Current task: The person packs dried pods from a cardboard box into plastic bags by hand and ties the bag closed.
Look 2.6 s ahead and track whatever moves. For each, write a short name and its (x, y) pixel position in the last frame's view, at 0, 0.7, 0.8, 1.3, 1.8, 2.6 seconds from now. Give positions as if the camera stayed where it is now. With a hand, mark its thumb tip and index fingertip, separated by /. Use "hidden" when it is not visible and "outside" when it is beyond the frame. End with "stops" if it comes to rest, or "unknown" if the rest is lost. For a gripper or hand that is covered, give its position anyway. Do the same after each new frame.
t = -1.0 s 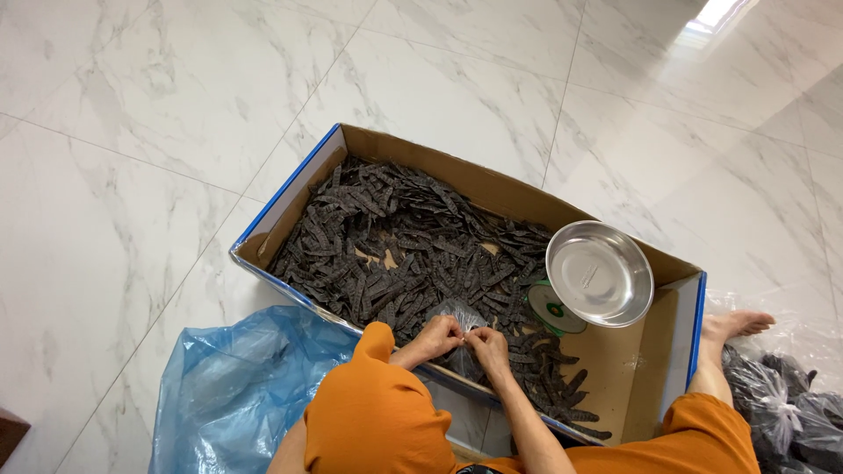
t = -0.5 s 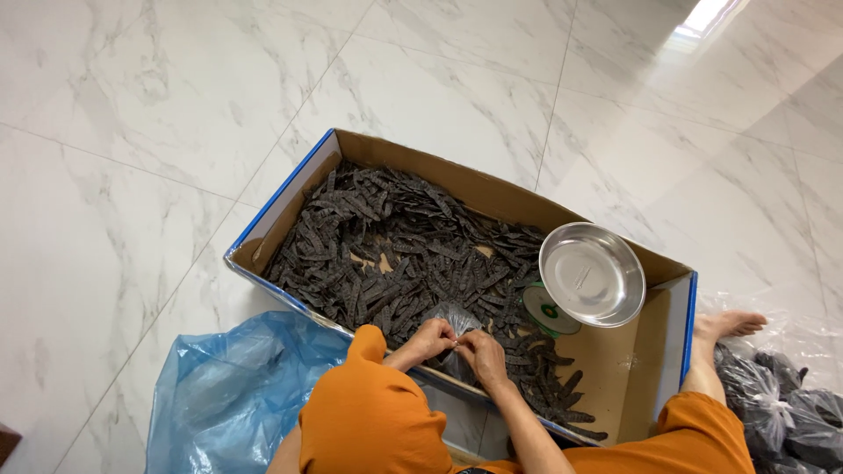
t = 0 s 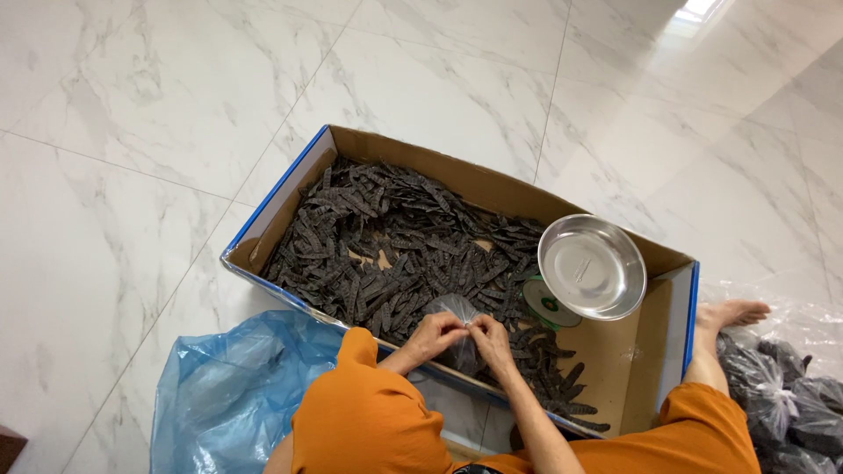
right hand: (470, 328)/(470, 329) (464, 334)/(461, 335) (464, 333)/(460, 334) (455, 334)/(455, 335) stops

